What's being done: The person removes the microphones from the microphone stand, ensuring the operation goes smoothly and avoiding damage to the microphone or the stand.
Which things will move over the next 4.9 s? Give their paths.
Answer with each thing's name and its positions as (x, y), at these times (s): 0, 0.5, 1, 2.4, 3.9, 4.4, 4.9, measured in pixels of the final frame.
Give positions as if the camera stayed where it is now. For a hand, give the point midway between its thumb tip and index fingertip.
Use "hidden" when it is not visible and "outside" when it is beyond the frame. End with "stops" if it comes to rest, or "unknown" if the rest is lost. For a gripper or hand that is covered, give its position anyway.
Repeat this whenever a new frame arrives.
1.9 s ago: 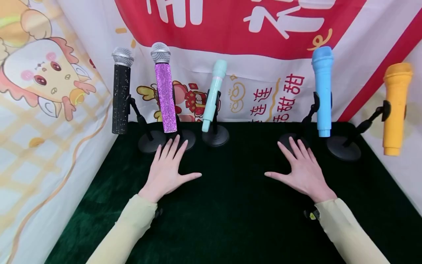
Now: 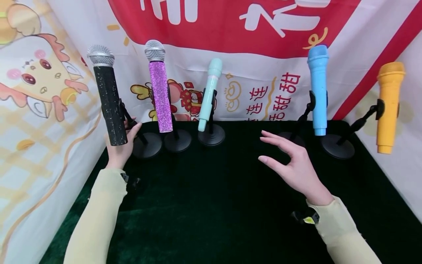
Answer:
black glitter microphone: (109, 95) (128, 114) (172, 121) (246, 110) stops
black microphone stand: (137, 131) (153, 145) (189, 156) (236, 154) stops
left hand: (133, 118) (152, 135) (187, 144) (238, 136) stops
right hand: (258, 148) (256, 144) (260, 141) (258, 140) (241, 103) stops

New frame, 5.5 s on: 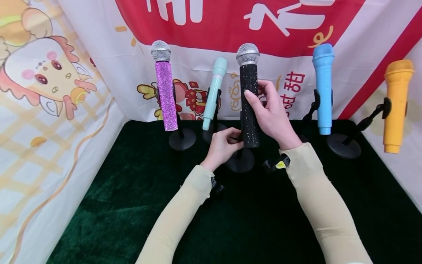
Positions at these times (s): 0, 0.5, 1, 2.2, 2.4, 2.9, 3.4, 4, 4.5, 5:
black glitter microphone: (249, 96) (249, 96) (249, 96) (248, 86) (248, 85) (247, 81) (247, 79) (247, 72) (249, 66) (249, 63)
right hand: (245, 88) (246, 98) (246, 102) (245, 92) (245, 89) (243, 85) (245, 81) (244, 75) (245, 69) (245, 67)

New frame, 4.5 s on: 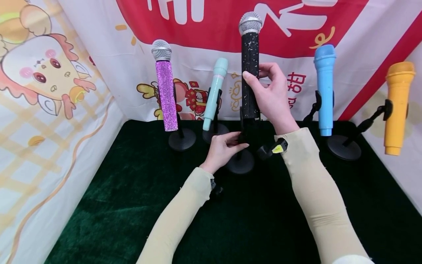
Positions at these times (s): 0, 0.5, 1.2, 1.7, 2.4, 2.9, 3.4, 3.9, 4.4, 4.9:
black glitter microphone: (251, 66) (251, 63) (254, 54) (272, 53) (298, 51) (306, 69) (300, 92) (293, 118) (290, 144) (297, 158)
right hand: (247, 70) (247, 67) (251, 60) unknown

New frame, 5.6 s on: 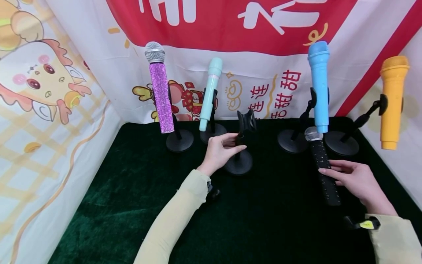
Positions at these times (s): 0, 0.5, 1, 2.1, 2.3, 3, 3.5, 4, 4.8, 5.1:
black glitter microphone: (323, 166) (341, 177) stops
right hand: (321, 164) (340, 173) (340, 175) (320, 160) (308, 158) (260, 136) (242, 122) stops

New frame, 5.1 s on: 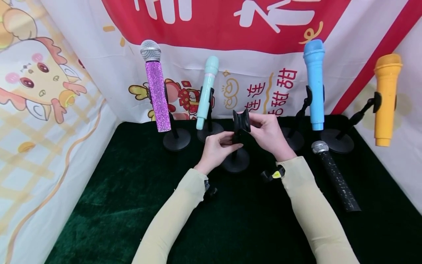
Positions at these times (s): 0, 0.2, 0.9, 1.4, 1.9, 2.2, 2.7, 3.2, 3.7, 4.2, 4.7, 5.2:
black microphone stand: (237, 140) (237, 141) (237, 141) (238, 142) (238, 143) (237, 142) (237, 142) (222, 146) (162, 153) (128, 134) (124, 128) (124, 127)
left hand: (236, 139) (236, 139) (235, 140) (236, 140) (236, 140) (236, 140) (236, 139) (222, 141) (163, 145) (126, 126) (120, 122) (120, 122)
right hand: (236, 120) (236, 122) (236, 124) (236, 126) (235, 128) (235, 129) (235, 129) (237, 132) (219, 146) (193, 149) (175, 140) (166, 124)

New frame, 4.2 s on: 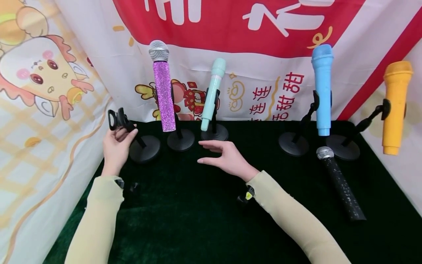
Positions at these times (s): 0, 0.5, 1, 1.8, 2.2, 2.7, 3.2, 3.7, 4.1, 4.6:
purple glitter microphone: (164, 87) (164, 87) (164, 87) (170, 99) (174, 109) (208, 119) (235, 126) stops
black microphone stand: (179, 130) (179, 130) (177, 131) (179, 137) (175, 149) (203, 160) (225, 169) stops
left hand: (131, 125) (126, 121) (125, 121) (126, 129) (123, 129) (162, 139) (196, 150) (214, 155) (226, 154) (232, 150)
right hand: (197, 151) (180, 141) (171, 124) (173, 124) (176, 135) (207, 151) (229, 157) (234, 154) (247, 141) (252, 120)

